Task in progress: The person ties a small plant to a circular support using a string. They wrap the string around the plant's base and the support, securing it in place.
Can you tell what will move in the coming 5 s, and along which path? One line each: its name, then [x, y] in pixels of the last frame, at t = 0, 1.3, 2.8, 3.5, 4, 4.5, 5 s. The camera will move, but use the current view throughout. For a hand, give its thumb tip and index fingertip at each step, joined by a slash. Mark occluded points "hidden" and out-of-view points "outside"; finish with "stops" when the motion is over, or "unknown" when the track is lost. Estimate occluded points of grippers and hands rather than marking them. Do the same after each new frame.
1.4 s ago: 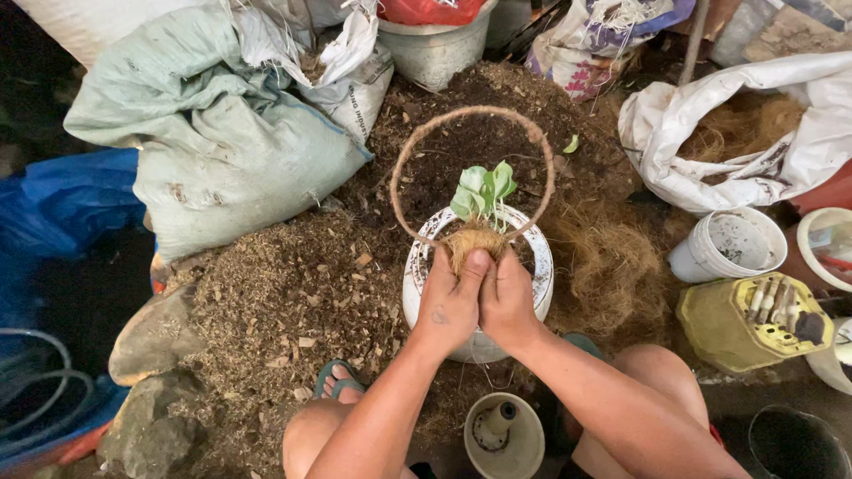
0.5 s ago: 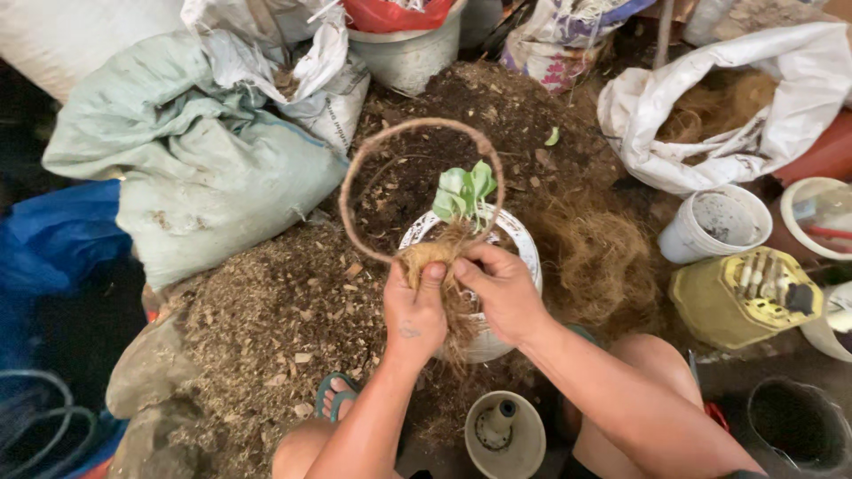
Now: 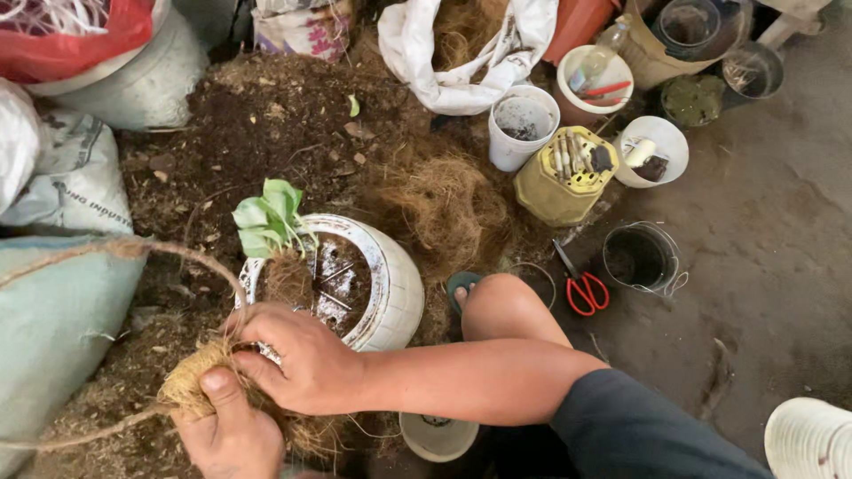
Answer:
twine-covered hoop with coconut fiber bundle: [197, 374] [180, 305] [206, 388] [135, 414] [260, 450] outside [229, 423]
small stick spool of string: hidden [607, 138] [213, 311] [287, 282] outside [149, 428] [345, 369]
left hand: [213, 369]/[216, 348] [236, 331]/[235, 321] [200, 393]/[240, 369] [139, 423]/[136, 399] [293, 458]/[293, 411] outside/[357, 428] [236, 438]/[229, 419]
right hand: [237, 365]/[249, 348] [602, 141]/[606, 133] [251, 320]/[213, 332] [283, 320]/[288, 299] outside [164, 476]/[169, 431] [333, 360]/[345, 367]

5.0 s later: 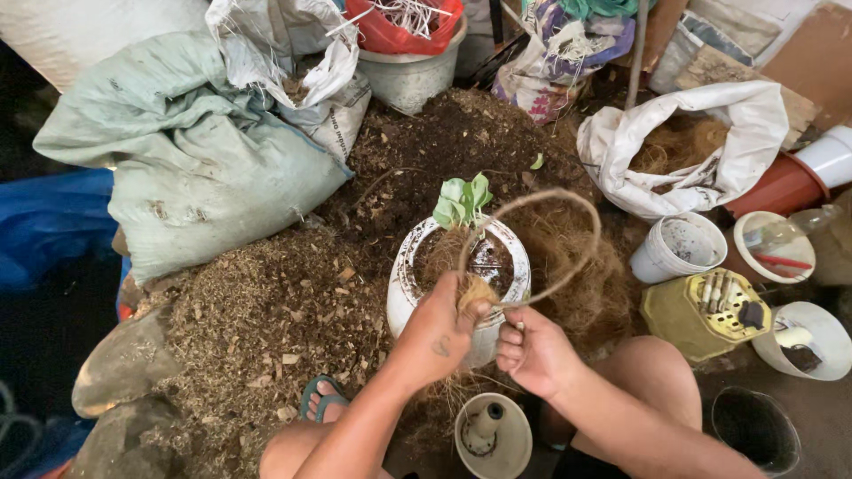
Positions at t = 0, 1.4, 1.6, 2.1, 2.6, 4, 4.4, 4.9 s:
twine-covered hoop with coconut fiber bundle: [477, 293] [550, 391] [538, 386] [480, 286] [481, 286] [495, 314] [444, 255] [511, 320]
small stick spool of string: [518, 323] [465, 281] [473, 257] [526, 290] [552, 321] hidden [545, 310] hidden
left hand: [483, 303]/[471, 292] [546, 416]/[553, 384] [542, 411]/[537, 355] [494, 301]/[483, 288] [489, 296]/[464, 283] [503, 332]/[493, 309] [460, 268]/[447, 252] [508, 335]/[517, 310]
right hand: [512, 312]/[519, 321] [484, 317]/[472, 304] [479, 282]/[472, 277] [518, 296]/[517, 302] [528, 316]/[538, 316] [507, 291]/[494, 293] [511, 313]/[521, 320] [569, 380]/[549, 355]

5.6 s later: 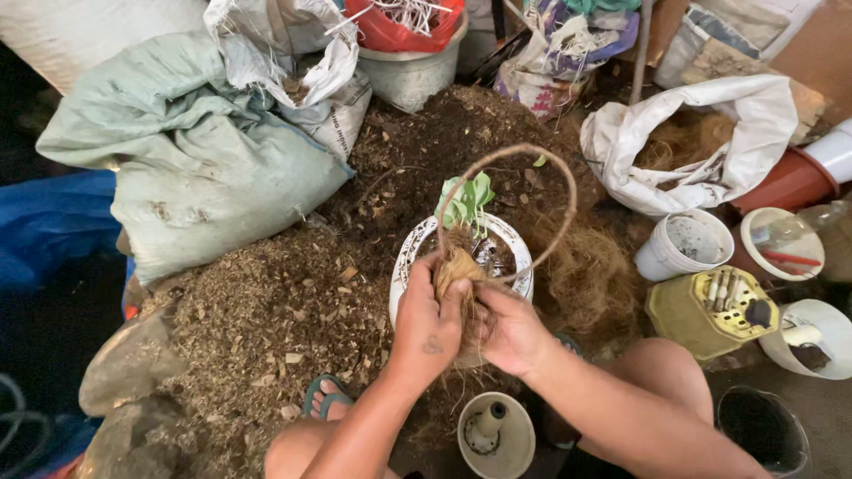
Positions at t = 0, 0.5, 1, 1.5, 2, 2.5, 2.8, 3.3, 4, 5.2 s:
twine-covered hoop with coconut fiber bundle: [458, 270] [474, 274] [481, 288] [491, 311] [504, 312] [502, 299] [486, 280] [477, 273] [454, 260] [492, 291]
small stick spool of string: hidden [495, 259] [501, 254] [510, 269] [515, 254] [490, 253] [496, 262] [504, 276] hidden hidden
left hand: [464, 281]/[446, 254] [473, 295]/[468, 256] [491, 301]/[471, 247] [498, 324]/[498, 280] [515, 331]/[476, 244] [510, 311]/[462, 232] [498, 293]/[478, 239] [484, 283]/[479, 257] [464, 266]/[451, 241] [485, 309]/[473, 248]
right hand: [481, 293]/[476, 289] [508, 283]/[506, 261] [491, 264]/[489, 240] [580, 290]/[566, 259] [514, 271]/[502, 270] [497, 257]/[485, 254] [503, 246]/[480, 260] [509, 258]/[491, 258] [508, 312]/[504, 322] [485, 265]/[477, 245]

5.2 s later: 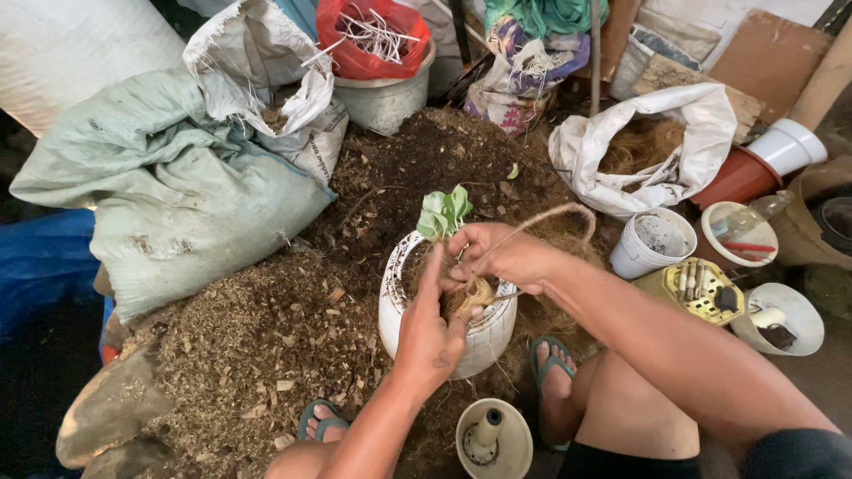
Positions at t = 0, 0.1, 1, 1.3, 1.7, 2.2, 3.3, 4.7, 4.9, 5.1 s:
twine-covered hoop with coconut fiber bundle: [469, 297] [470, 293] [435, 267] [439, 271] [428, 265] [455, 283] [468, 301] [455, 287] [444, 282] [441, 274]
small stick spool of string: hidden hidden [480, 265] [490, 275] [496, 296] [485, 336] hidden [503, 264] [510, 259] [496, 292]
left hand: [463, 315]/[447, 258] [469, 311]/[465, 270] [433, 280]/[439, 266] [439, 282]/[441, 266] [440, 275]/[427, 259] [464, 294]/[448, 269] [483, 322]/[452, 266] [477, 293]/[468, 267] [462, 291]/[453, 271] [454, 287]/[442, 261]
right hand: [461, 275]/[453, 257] [463, 271]/[451, 261] [489, 276]/[476, 256] [472, 279]/[471, 271] [479, 298]/[489, 295] [505, 341]/[496, 318] [488, 286]/[468, 278] [481, 273]/[484, 269] [488, 269]/[495, 270] [476, 286]/[480, 271]

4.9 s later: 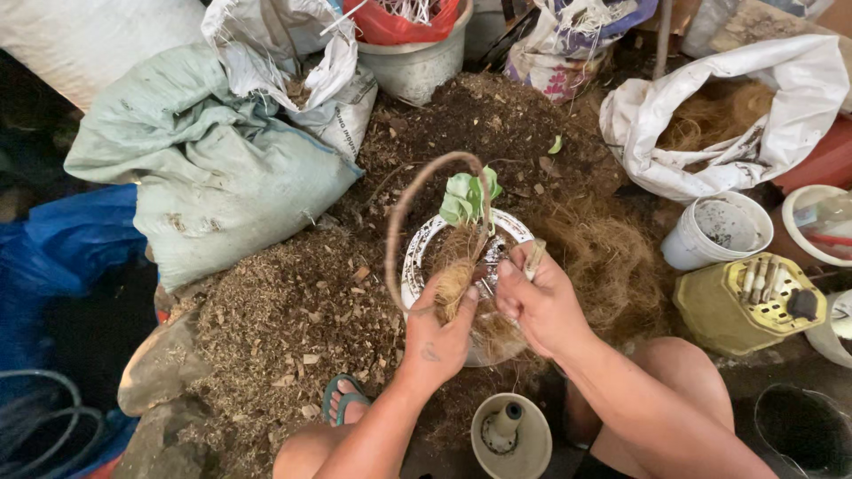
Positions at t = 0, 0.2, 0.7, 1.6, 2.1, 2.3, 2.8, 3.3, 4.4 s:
twine-covered hoop with coconut fiber bundle: [455, 281] [453, 273] [476, 268] [453, 272] [485, 293] [484, 302] [478, 303] [476, 313] [476, 296]
small stick spool of string: [532, 259] [511, 298] [519, 272] [515, 271] [484, 272] [507, 270] [490, 270] [477, 277] [490, 273]
left hand: [473, 293]/[467, 269] [466, 288]/[455, 257] [492, 298]/[455, 244] [474, 282]/[460, 260] [483, 312]/[473, 278] [487, 320]/[439, 240] [492, 320]/[468, 252] [485, 335]/[483, 279] [489, 315]/[474, 260]
right hand: [505, 270]/[515, 270] [489, 290]/[496, 273] [491, 281]/[489, 266] [497, 281]/[508, 277] [503, 282]/[496, 267] [499, 280]/[499, 265] [480, 279]/[484, 264] [552, 305]/[546, 312] [498, 276]/[479, 277]

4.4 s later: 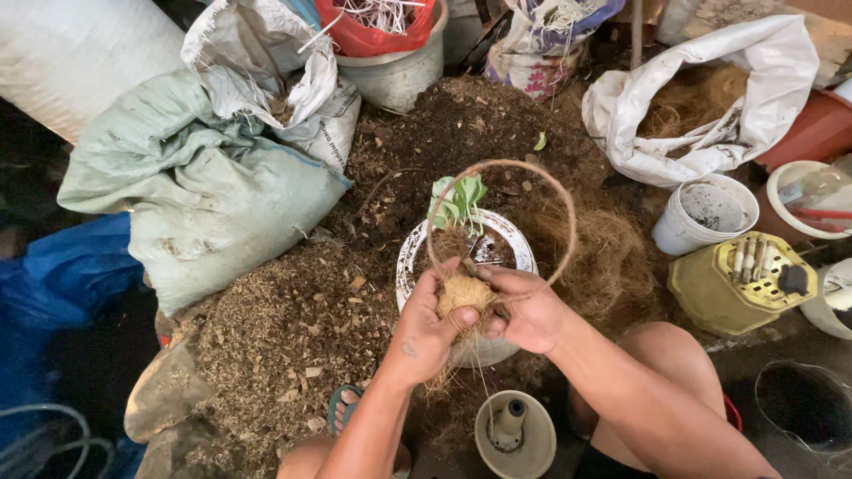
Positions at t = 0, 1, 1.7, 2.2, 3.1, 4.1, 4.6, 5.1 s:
twine-covered hoop with coconut fiber bundle: [465, 294] [432, 276] [460, 300] [489, 361] [436, 285] [449, 300] [479, 314] [477, 298]
small stick spool of string: [477, 270] [475, 311] [474, 338] [475, 328] [476, 312] [452, 265] [502, 279] hidden
left hand: [477, 312]/[459, 259] [448, 284]/[442, 268] [464, 322]/[463, 300] [490, 385]/[495, 358] [441, 301]/[429, 275] [465, 317]/[444, 263] [484, 332]/[488, 283] [487, 319]/[467, 257]
right hand: [485, 273]/[467, 276] [476, 285]/[471, 292] [489, 346]/[486, 328] [471, 313]/[501, 305] [471, 333]/[470, 312] [462, 276]/[467, 245] [504, 297]/[482, 247] [482, 265]/[467, 265]

